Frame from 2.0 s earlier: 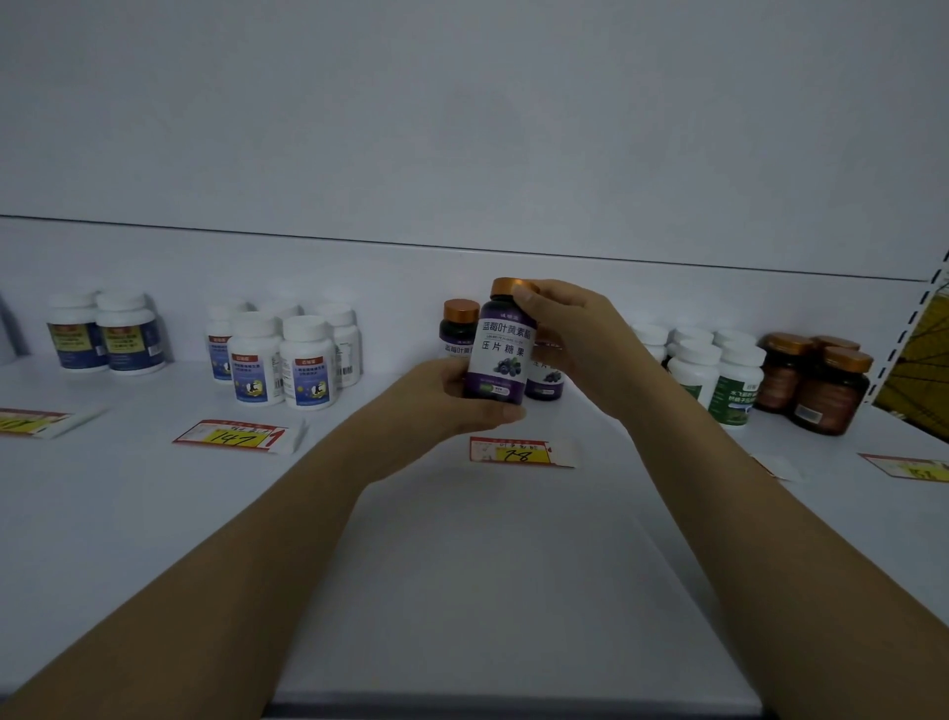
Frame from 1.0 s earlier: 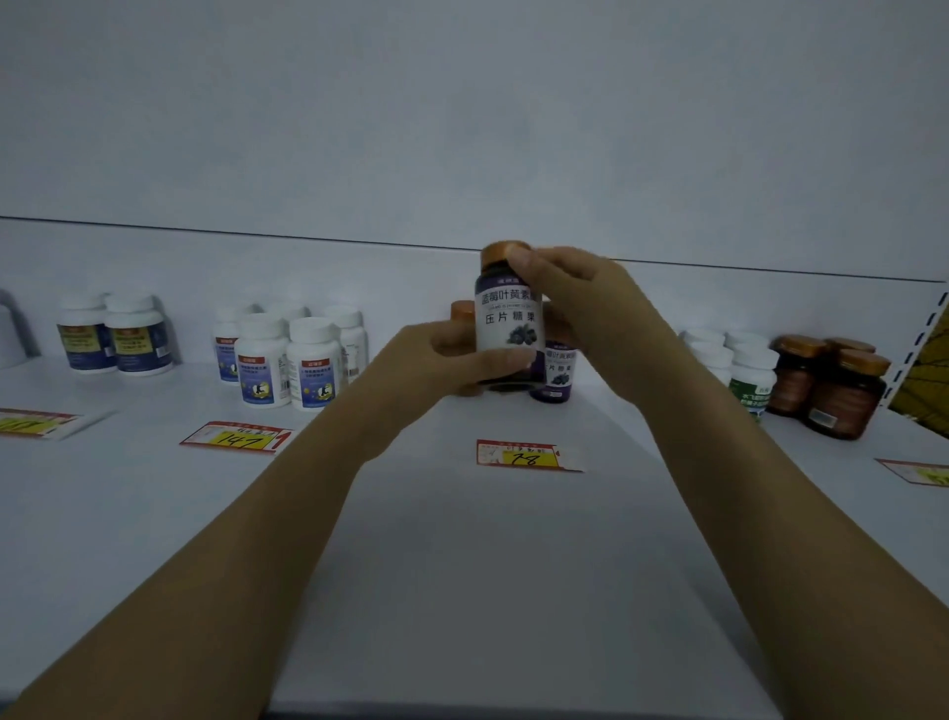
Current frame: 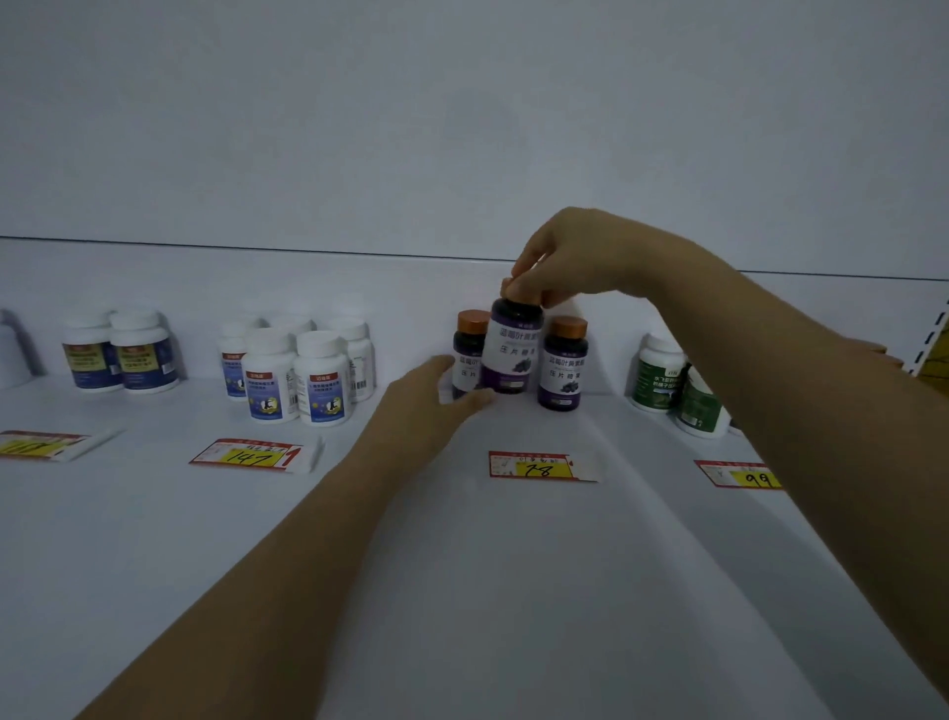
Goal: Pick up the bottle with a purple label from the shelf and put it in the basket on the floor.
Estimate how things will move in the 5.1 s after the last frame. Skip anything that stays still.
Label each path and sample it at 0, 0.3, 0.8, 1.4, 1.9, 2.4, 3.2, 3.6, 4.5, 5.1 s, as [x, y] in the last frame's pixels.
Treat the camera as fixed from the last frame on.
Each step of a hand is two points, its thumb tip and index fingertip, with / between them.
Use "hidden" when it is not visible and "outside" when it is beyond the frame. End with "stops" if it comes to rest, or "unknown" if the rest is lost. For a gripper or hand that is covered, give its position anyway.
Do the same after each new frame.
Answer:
purple-label bottle with orange cap: [513, 338] [517, 359] stops
purple-label bottle with orange cap: [562, 364] [562, 364] [559, 364] [579, 326] [532, 357] [529, 366] [522, 355] [532, 355] [533, 347] [495, 341]
left hand: [491, 387]/[462, 349] [475, 429]/[451, 394] [472, 433]/[451, 401] [479, 416]/[455, 381] [551, 432]/[544, 385] [557, 438]/[539, 388] [545, 417]/[504, 367] [558, 411]/[518, 362] [555, 416]/[544, 366] [505, 394]/[485, 328]
right hand: [507, 287]/[513, 286] [505, 316]/[516, 312] [538, 295]/[547, 298] [553, 280]/[563, 264] [517, 270]/[529, 303] [531, 284]/[523, 313] [536, 288]/[528, 287] [527, 287]/[517, 282] [546, 293]/[522, 291] [485, 348]/[489, 292]

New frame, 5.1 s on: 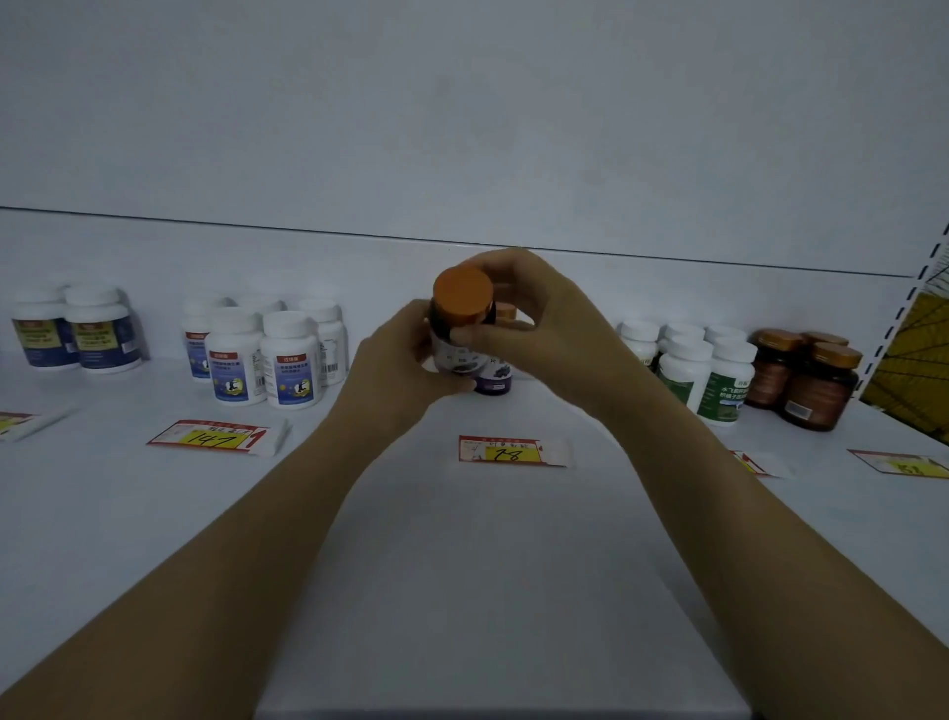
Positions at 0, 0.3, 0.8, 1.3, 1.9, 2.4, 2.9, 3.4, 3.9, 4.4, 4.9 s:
purple-label bottle with orange cap: [464, 322] [436, 330] [504, 349] [504, 332] [530, 330] [533, 351] stops
white bottle with green label: [682, 376] [682, 376] [682, 376] [682, 376] [682, 376] [682, 376] [682, 376] [682, 376] [882, 392] [948, 349] outside
left hand: [476, 377]/[457, 311] [445, 340]/[430, 289] [506, 340]/[510, 364] [514, 389]/[509, 369] [488, 384]/[478, 356] [436, 413]/[408, 380] [425, 412]/[398, 380] [657, 401]/[621, 360] [662, 433]/[620, 399] [720, 392]/[673, 355] [767, 407]/[736, 369]
right hand: [453, 329]/[458, 272] [426, 354]/[436, 288] [495, 290]/[498, 329] [504, 278]/[505, 306] [516, 277]/[526, 272] [518, 325]/[532, 302] [576, 307]/[582, 278] [686, 333]/[675, 314] [671, 351]/[672, 333] [701, 304]/[688, 287] [725, 311]/[703, 310]

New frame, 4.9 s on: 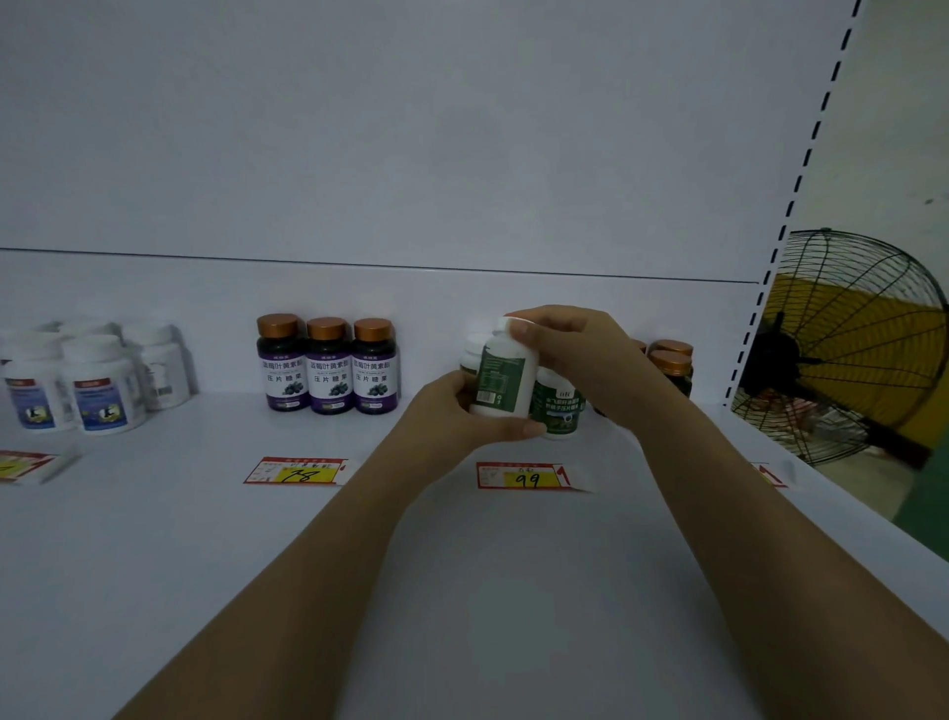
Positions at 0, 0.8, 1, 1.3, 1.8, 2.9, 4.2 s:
white bottle with green label: [506, 368] [509, 373] [497, 383] [514, 390] [517, 387] hidden outside
left hand: [543, 418]/[512, 381] [548, 433]/[529, 388] [539, 441]/[518, 388] [548, 458]/[530, 400] [480, 441]/[446, 423] unknown
right hand: [513, 322]/[500, 321] [523, 328]/[494, 310] [509, 335]/[490, 328] [506, 353]/[492, 323] [507, 354]/[510, 341] unknown

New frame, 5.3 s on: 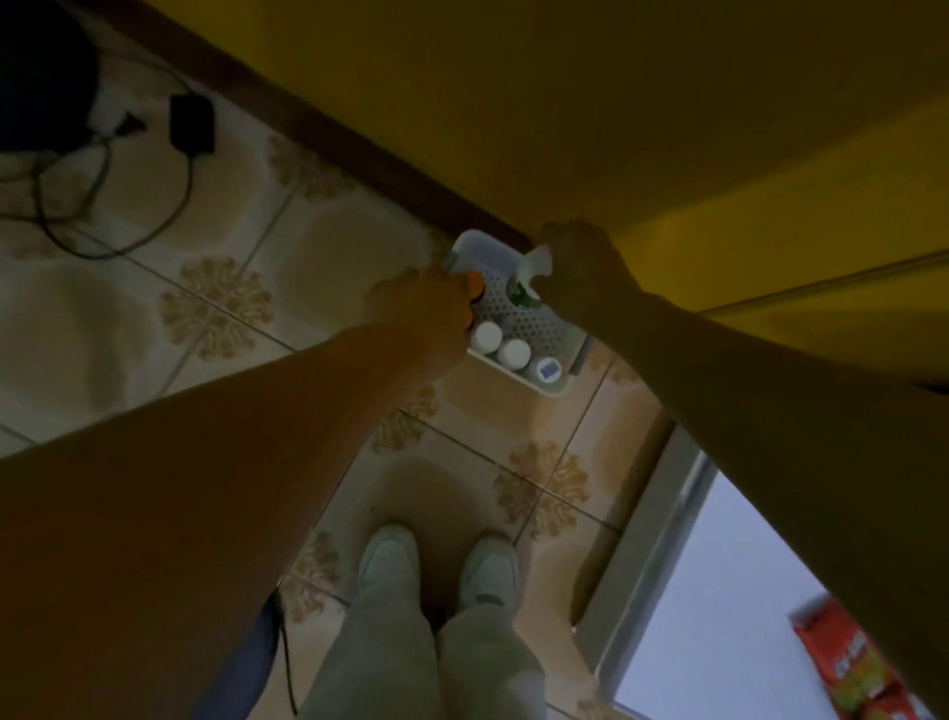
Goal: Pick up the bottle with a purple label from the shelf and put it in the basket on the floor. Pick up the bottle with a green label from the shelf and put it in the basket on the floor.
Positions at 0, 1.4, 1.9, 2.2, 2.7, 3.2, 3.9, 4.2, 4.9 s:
white bottle with green label: [528, 281] [533, 353] [533, 353] hidden hidden hidden hidden hidden hidden

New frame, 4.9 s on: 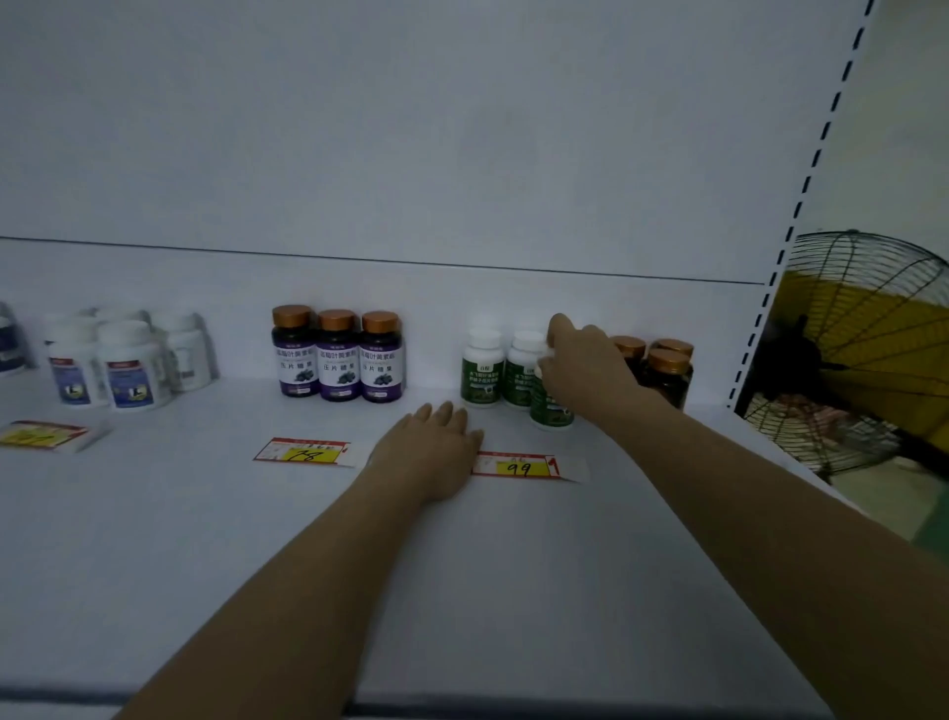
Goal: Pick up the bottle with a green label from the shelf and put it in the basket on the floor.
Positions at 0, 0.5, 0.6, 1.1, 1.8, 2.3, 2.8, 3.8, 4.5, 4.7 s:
white bottle with green label: [552, 389] [484, 361] [486, 357] [493, 354] [499, 350] [491, 353] [488, 356] [458, 305] [499, 357] [493, 363]
left hand: [467, 434]/[459, 410] [496, 411]/[478, 381] [496, 406]/[486, 382] [507, 401]/[501, 376] [519, 395]/[492, 355] [517, 402]/[483, 356] [514, 407]/[487, 359] [485, 358]/[460, 293] [514, 388]/[509, 383] [507, 418]/[493, 373]
right hand: [548, 355]/[555, 340] [472, 306]/[485, 310] [488, 302]/[487, 314] [502, 302]/[497, 313] [497, 301]/[490, 297] [499, 298]/[492, 299] [499, 310]/[487, 304] [450, 312]/[462, 250] [494, 318]/[494, 336] [487, 327]/[493, 319]

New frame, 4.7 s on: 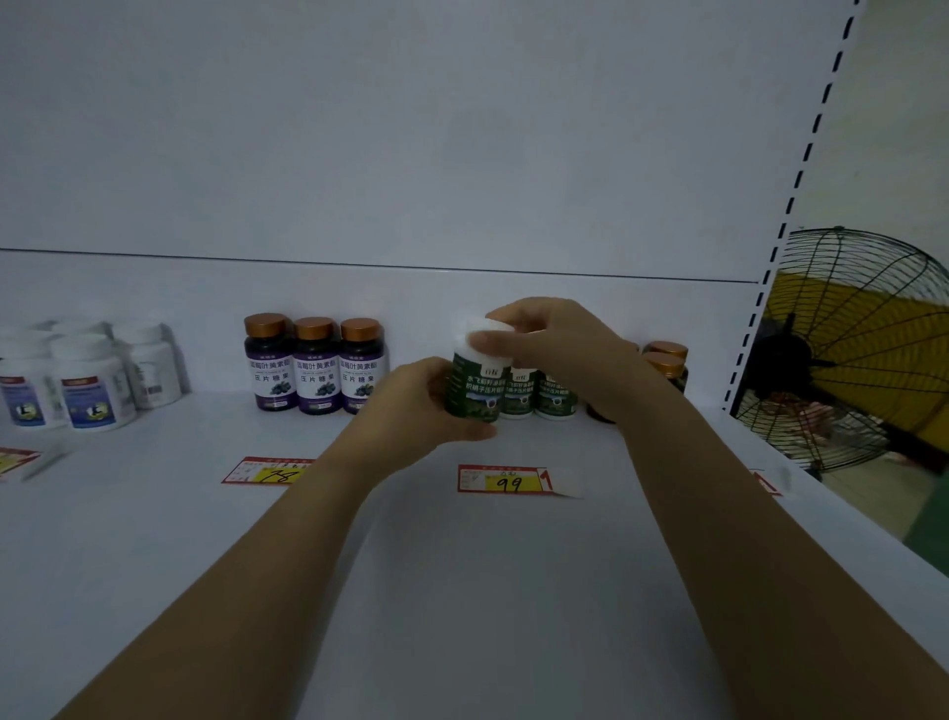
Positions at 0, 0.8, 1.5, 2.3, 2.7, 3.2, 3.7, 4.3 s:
white bottle with green label: [479, 371] [542, 393] stops
white bottle with green label: [466, 380] [466, 380] [462, 373] [472, 337] [487, 366] [490, 351] [498, 352] [493, 362]
left hand: [496, 430]/[480, 381] [455, 436]/[439, 406] [456, 433]/[437, 404] [503, 395]/[488, 377] [515, 424]/[501, 404] [524, 410]/[523, 386] [523, 413]/[503, 376] [522, 417]/[487, 369]
right hand: [471, 333]/[478, 324] [534, 371]/[544, 347] [458, 349]/[462, 337] [467, 274]/[472, 299] [497, 311]/[483, 326] [506, 303]/[499, 306] [520, 307]/[495, 304] [504, 308]/[495, 309]

